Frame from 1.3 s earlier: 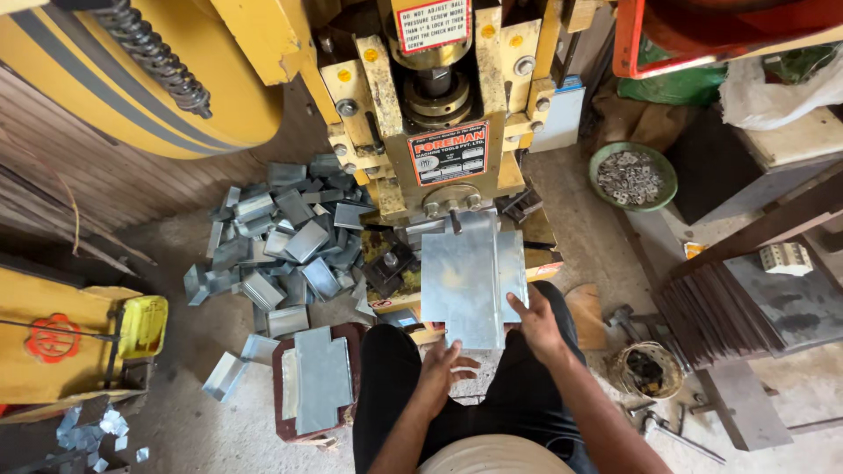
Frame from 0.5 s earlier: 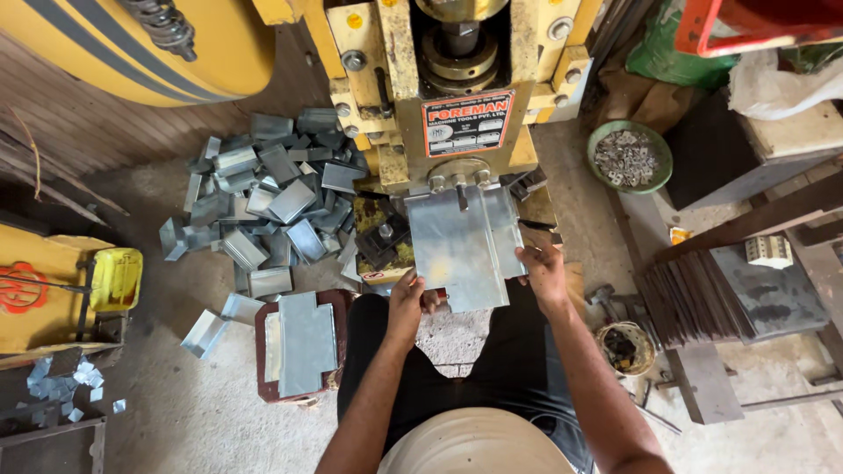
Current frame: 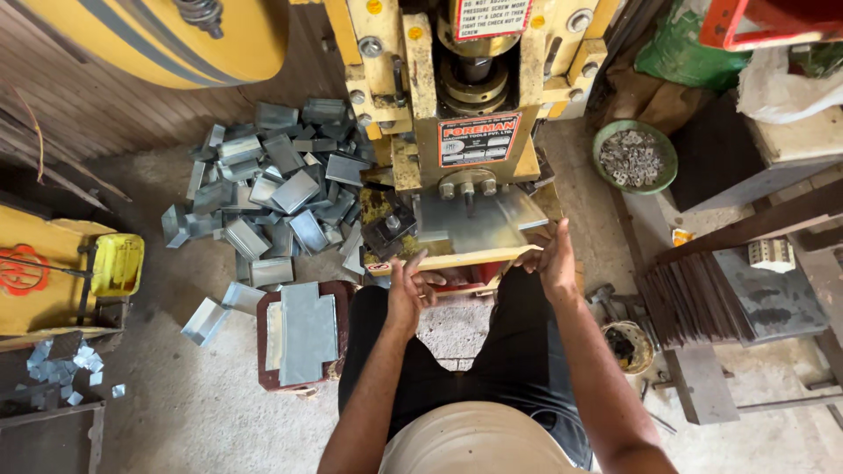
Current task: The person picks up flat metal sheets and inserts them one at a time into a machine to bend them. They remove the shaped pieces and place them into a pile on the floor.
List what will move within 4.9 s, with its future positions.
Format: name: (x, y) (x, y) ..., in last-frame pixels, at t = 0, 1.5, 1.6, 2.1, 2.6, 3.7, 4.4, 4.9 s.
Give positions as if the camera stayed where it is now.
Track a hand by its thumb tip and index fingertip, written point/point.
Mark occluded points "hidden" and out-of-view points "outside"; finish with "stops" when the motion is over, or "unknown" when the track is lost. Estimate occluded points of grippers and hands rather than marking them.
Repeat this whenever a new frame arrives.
galvanized metal sheet: (477, 224) (473, 238) (472, 238) (474, 233) (470, 226) (463, 226) (497, 274) (473, 227)
left hand: (392, 264)/(429, 256) (432, 268)/(431, 262) (432, 267)/(437, 266) (419, 261)/(436, 266) (404, 257)/(435, 253) (439, 287)/(450, 284) (459, 274)/(462, 274) (441, 271)/(422, 250)
right hand: (566, 221)/(528, 222) (544, 257)/(524, 247) (545, 250)/(520, 244) (559, 244)/(522, 242) (529, 216)/(513, 221) (492, 258)/(485, 254) (568, 244)/(523, 241) (495, 253)/(520, 215)

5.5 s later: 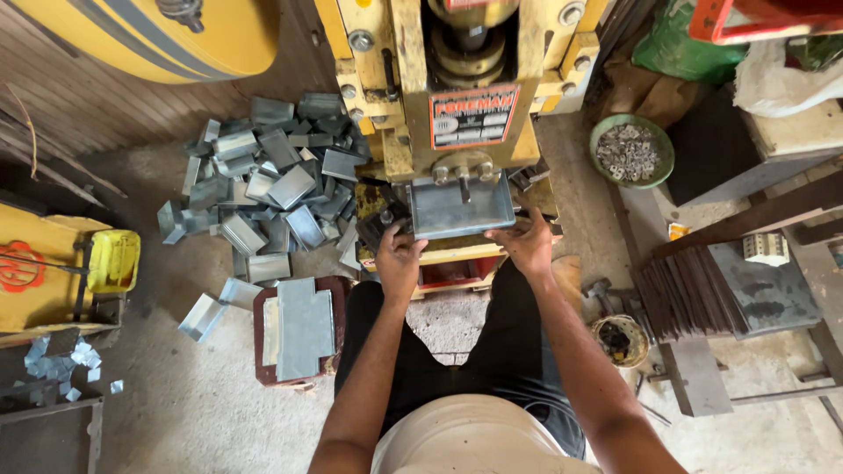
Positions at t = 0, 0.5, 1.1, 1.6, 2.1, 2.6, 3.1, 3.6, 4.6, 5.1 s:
galvanized metal sheet: (461, 207) (471, 207) (384, 312) (267, 275) hidden hidden hidden hidden hidden hidden
galvanized metal sheet: (302, 328) (302, 328) (302, 328) (302, 328) (302, 328) (296, 327) (275, 345) (273, 354) (415, 245) (441, 240)
left hand: (425, 240)/(405, 222) (434, 244)/(411, 218) (359, 323)/(349, 318) (247, 288)/(230, 276) (313, 355)/(256, 352) (317, 371)/(262, 369) (282, 375)/(235, 376) (246, 377)/(257, 389) (439, 312)/(448, 293) (402, 270)/(408, 270)
right hand: (489, 231)/(516, 198) (505, 225)/(510, 210) (417, 310)/(415, 278) (402, 316)/(391, 309) (467, 300)/(464, 295) (455, 308)/(451, 304) (449, 310)/(444, 304) (442, 311)/(438, 306) (470, 283)/(463, 280) (503, 260)/(502, 249)

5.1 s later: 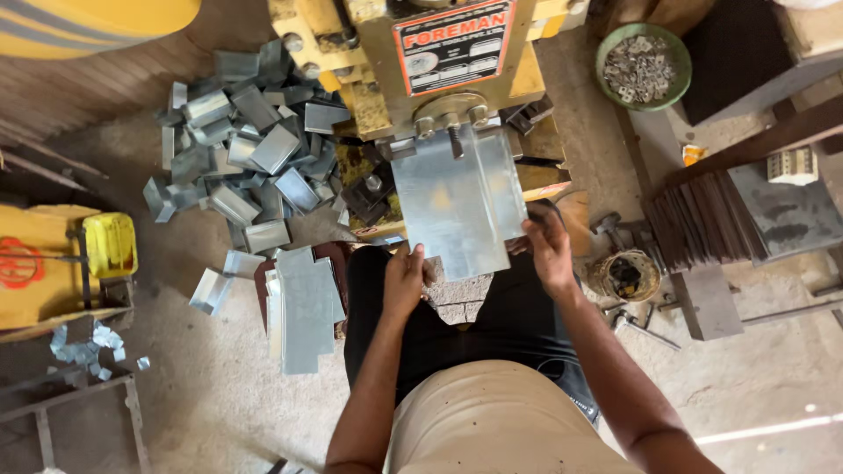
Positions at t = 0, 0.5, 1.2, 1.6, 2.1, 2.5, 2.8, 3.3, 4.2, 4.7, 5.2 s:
galvanized metal sheet: (458, 203) (464, 197) (470, 197) (471, 199) (476, 196) (463, 195) (463, 193) (467, 181) (481, 197) (459, 203) (457, 183)
left hand: (422, 243)/(427, 240) (404, 231)/(427, 226) (386, 240)/(418, 218) (431, 260)/(458, 232) (434, 223)/(432, 220) (419, 241)/(424, 241) (409, 235)/(420, 233) (389, 232)/(422, 229) (465, 257)/(452, 231) (435, 257)/(431, 250) (434, 234)/(431, 229)
right hand: (529, 221)/(527, 208) (532, 202)/(529, 183) (548, 162)/(515, 172) (504, 286)/(489, 271) (543, 212)/(521, 216) (546, 198)/(512, 208) (557, 190)/(512, 201) (557, 157)/(509, 176) (505, 229)/(509, 218) (481, 250)/(463, 259) (475, 224)/(468, 229)

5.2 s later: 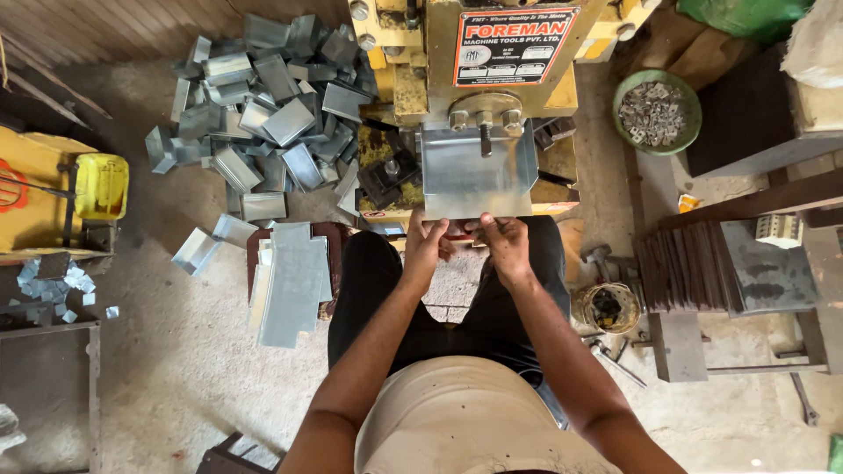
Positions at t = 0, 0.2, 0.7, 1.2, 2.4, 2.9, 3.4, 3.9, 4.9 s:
galvanized metal sheet: (477, 172) (478, 176) (482, 167) (516, 231) (476, 162) (480, 160) (463, 231) (316, 204) hidden
galvanized metal sheet: (292, 283) (292, 283) (292, 283) (292, 283) (292, 283) (292, 283) (292, 283) (292, 283) (270, 276)
left hand: (442, 221)/(438, 217) (451, 242)/(457, 248) (475, 193)/(480, 222) (463, 223)/(477, 232) (437, 195)/(415, 179) (453, 194)/(414, 156) (406, 238)/(411, 241) (297, 260)/(303, 247) (242, 286)/(249, 290)
right hand: (484, 218)/(475, 222) (485, 220)/(477, 225) (506, 221)/(499, 216) (564, 212)/(539, 197) (504, 190)/(527, 159) (500, 177)/(529, 144) (515, 226)/(515, 216) (417, 276)/(400, 269) (456, 266)/(448, 265)

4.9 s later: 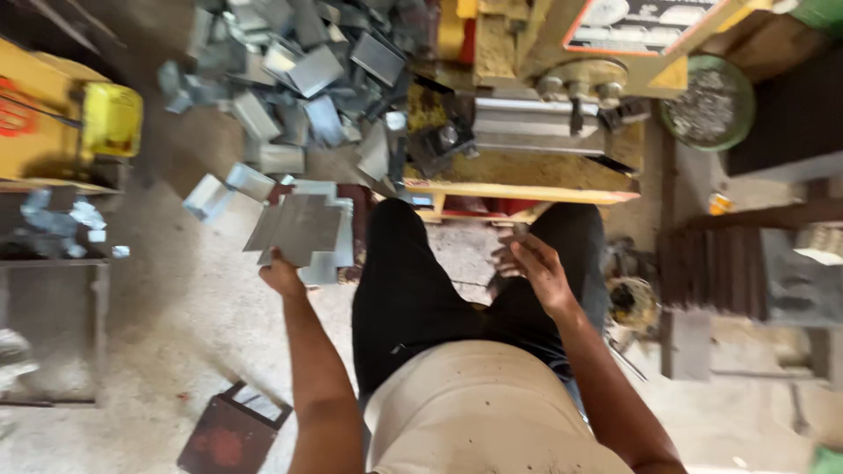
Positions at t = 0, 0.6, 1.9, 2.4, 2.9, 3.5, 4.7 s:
galvanized metal sheet: (295, 226) (420, 187) (544, 176) (542, 173) (547, 163) (535, 176) (539, 149)
left hand: (270, 236)/(275, 240) (386, 240)/(387, 235) (495, 209)/(498, 198) (474, 189)/(494, 194) (463, 190)/(501, 190) (500, 197)/(499, 189) (471, 184)/(517, 202)
right hand: (513, 240)/(501, 238) (538, 241)/(513, 240) (613, 196)/(623, 175) (640, 179)/(613, 175) (619, 159)/(612, 153) (629, 205)/(631, 184) (618, 155)/(599, 163)

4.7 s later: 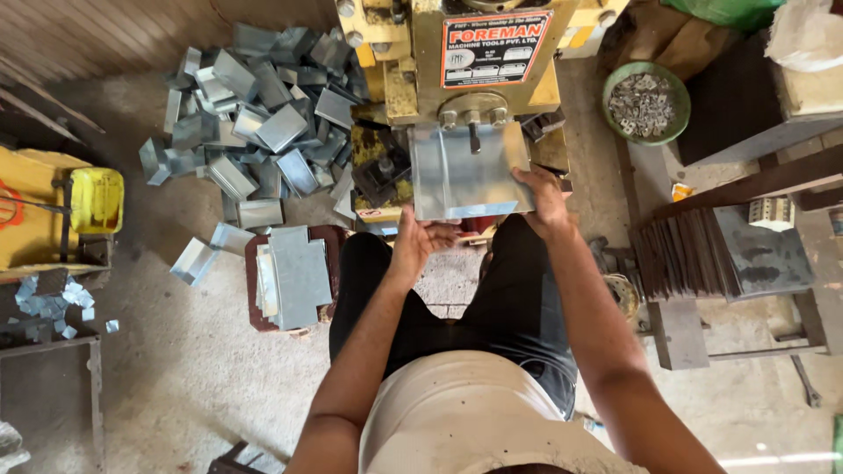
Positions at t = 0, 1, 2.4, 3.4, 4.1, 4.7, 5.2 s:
galvanized metal sheet: (470, 172) (470, 170) (471, 162) (483, 145) (380, 281) hidden hidden
left hand: (404, 209)/(451, 219) (427, 209)/(429, 201) (427, 209)/(430, 200) (439, 191)/(425, 161) (347, 289)/(341, 278) (285, 258)/(254, 288) (272, 293)/(270, 310)
right hand: (533, 167)/(520, 176) (480, 211)/(466, 221) (505, 199)/(525, 162) (516, 180)/(528, 148) (412, 294)/(409, 249) (449, 265)/(439, 251) (467, 263)/(460, 252)

